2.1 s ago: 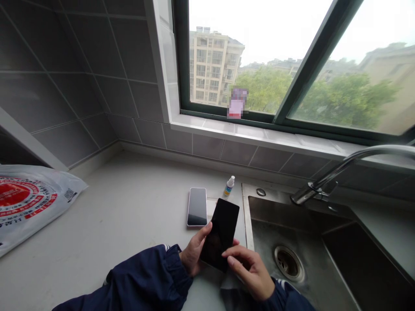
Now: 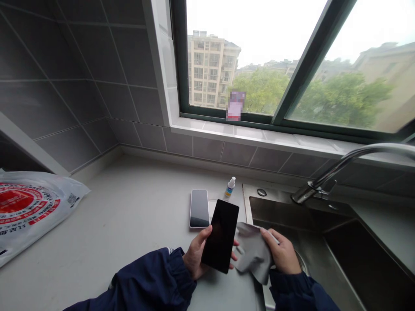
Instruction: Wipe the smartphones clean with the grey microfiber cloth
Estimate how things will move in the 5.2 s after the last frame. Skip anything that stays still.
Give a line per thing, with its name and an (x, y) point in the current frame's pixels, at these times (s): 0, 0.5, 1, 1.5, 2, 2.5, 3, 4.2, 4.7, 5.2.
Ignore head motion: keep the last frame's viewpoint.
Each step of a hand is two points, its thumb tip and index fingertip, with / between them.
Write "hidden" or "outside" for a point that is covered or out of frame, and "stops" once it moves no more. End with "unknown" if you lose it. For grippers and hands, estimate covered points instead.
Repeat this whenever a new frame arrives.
black smartphone: (220, 236) (223, 240) (222, 242) (222, 245) (223, 247) (224, 241) (222, 241) (224, 250) (223, 241) (224, 251)
grey microfiber cloth: (253, 251) (239, 242) (226, 232) (226, 233) (228, 224) (224, 246) (226, 238) (233, 237) (224, 241) (234, 236)
left hand: (211, 224)/(233, 232) (211, 223)/(236, 236) (214, 224)/(235, 229) (214, 225)/(235, 226) (212, 226)/(235, 232) (207, 221)/(232, 224) (207, 223)/(232, 222) (214, 229)/(230, 220) (209, 224)/(232, 227) (214, 233)/(230, 224)

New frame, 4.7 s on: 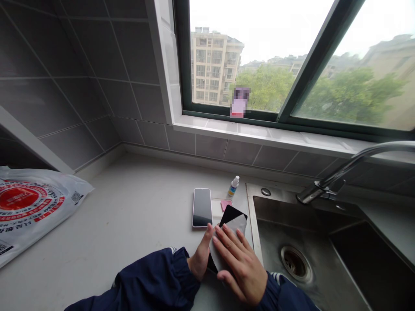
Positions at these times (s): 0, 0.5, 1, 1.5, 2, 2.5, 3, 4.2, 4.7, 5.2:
black smartphone: (227, 242) (228, 252) (227, 241) (227, 246) (228, 247) (229, 247) (227, 245) (229, 258) (230, 257) (229, 253)
grey microfiber cloth: (228, 241) (238, 237) (228, 241) (232, 239) (234, 238) (234, 236) (229, 243) (245, 237) (243, 237) (237, 234)
left hand: (212, 223)/(237, 227) (218, 233)/(234, 224) (210, 219)/(234, 221) (213, 221)/(237, 224) (213, 223)/(234, 224) (214, 222)/(233, 222) (210, 220)/(235, 228) (221, 229)/(241, 236) (221, 230)/(241, 241) (220, 228)/(240, 233)
right hand: (217, 276)/(214, 239) (226, 256)/(228, 224) (216, 276)/(212, 242) (223, 264)/(220, 232) (226, 259)/(222, 230) (228, 253)/(224, 227) (217, 283)/(213, 243) (238, 242)/(240, 219) (237, 242)/(238, 225) (229, 255)/(223, 236)

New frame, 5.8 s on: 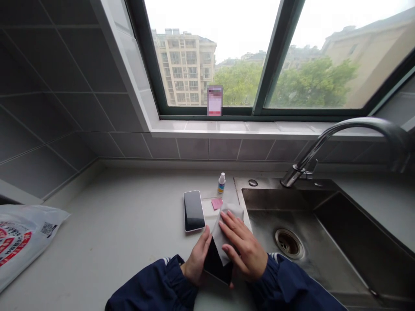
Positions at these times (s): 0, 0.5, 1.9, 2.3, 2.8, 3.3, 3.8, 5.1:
black smartphone: (223, 248) (219, 241) (219, 245) (222, 242) (220, 249) (223, 252) (227, 260) (224, 256)
grey microfiber cloth: (228, 230) (219, 238) (225, 234) (216, 250) (224, 240) (225, 233) (236, 227) (241, 229)
left hand: (211, 226)/(234, 229) (203, 222)/(231, 224) (202, 222)/(227, 220) (201, 220)/(227, 226) (205, 223)/(233, 228) (205, 226)/(238, 236) (216, 240)/(240, 242) (215, 250)/(238, 241)
right hand: (226, 246)/(220, 223) (217, 268)/(209, 235) (225, 252)/(215, 233) (214, 285)/(202, 258) (222, 259)/(212, 237) (226, 252)/(214, 232) (242, 224)/(240, 212) (244, 220)/(248, 223)

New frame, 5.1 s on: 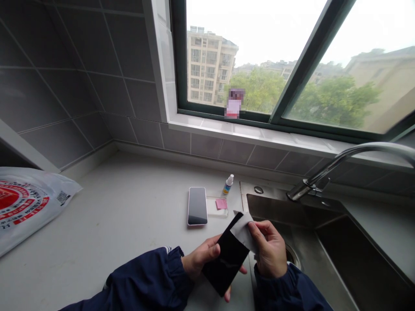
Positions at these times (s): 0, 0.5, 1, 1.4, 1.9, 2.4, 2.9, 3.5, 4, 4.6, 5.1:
black smartphone: (228, 254) (230, 265) (225, 254) (228, 262) (228, 258) (227, 254) (226, 247) (225, 245) (226, 249) (227, 246) (225, 243)
grey microfiber cloth: (246, 232) (240, 234) (243, 232) (240, 232) (243, 232) (245, 231) (243, 229) (245, 225) (241, 227) (253, 219) (245, 214)
left hand: (220, 246)/(242, 243) (225, 250)/(242, 257) (217, 240)/(241, 249) (223, 247)/(242, 257) (221, 243)/(243, 247) (218, 240)/(241, 242) (219, 242)/(236, 236) (216, 234)/(238, 247) (217, 234)/(240, 245) (214, 227)/(242, 245) (217, 228)/(241, 241)
right hand: (250, 224)/(252, 227) (244, 228)/(243, 221) (247, 225)/(251, 227) (244, 228)/(245, 221) (247, 226)/(251, 224) (250, 224)/(254, 224) (244, 226)/(240, 217) (247, 224)/(242, 227) (240, 230)/(238, 231) (255, 218)/(247, 217) (249, 230)/(242, 213)

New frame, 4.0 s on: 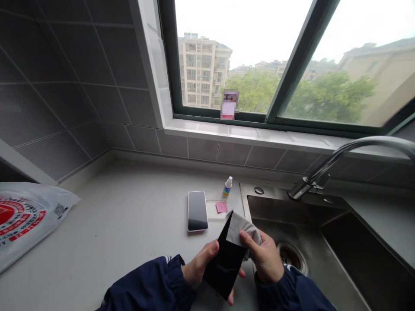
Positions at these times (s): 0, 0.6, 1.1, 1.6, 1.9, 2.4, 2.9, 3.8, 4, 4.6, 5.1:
black smartphone: (228, 256) (228, 253) (227, 249) (225, 246) (225, 245) (227, 247) (223, 240) (220, 235) (216, 232) (220, 235) (225, 238)
grey microfiber cloth: (242, 231) (254, 222) (245, 217) (217, 240) (230, 224) (225, 234) (217, 260) (221, 247) (219, 241) (218, 245) (217, 246)
right hand: (241, 234)/(239, 236) (256, 220)/(248, 220) (250, 234)/(242, 216) (219, 271)/(218, 235) (224, 264)/(224, 231) (213, 282)/(214, 239) outside/(205, 284) (229, 286)/(209, 264) (229, 278)/(211, 254) (217, 275)/(205, 261) (212, 279)/(208, 267)

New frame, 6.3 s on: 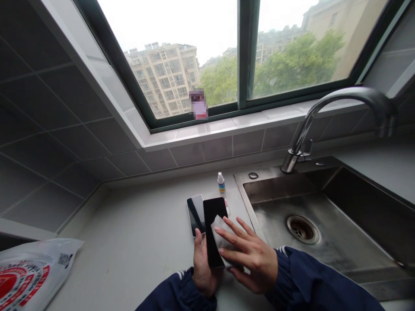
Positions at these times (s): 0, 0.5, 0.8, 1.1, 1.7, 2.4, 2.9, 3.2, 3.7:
black smartphone: (217, 233) (222, 236) (221, 235) (220, 235) (223, 235) (226, 239) (230, 244) (232, 241) (230, 235)
grey microfiber cloth: (225, 239) (224, 241) (224, 241) (227, 241) (228, 244) (238, 221) (243, 221) (246, 223) (240, 226)
left hand: (200, 231)/(219, 220) (202, 232)/(222, 223) (202, 231)/(223, 221) (202, 229)/(224, 219) (206, 226)/(229, 223) (207, 227)/(237, 227) (212, 230)/(248, 249) (214, 230)/(248, 247) (217, 232)/(242, 239)
right hand: (235, 266)/(220, 253) (225, 270)/(216, 250) (232, 268)/(217, 251) (233, 272)/(220, 250) (239, 275)/(226, 259) (242, 233)/(234, 228) (244, 223)/(236, 209) (244, 220)/(239, 205) (238, 228)/(233, 212)

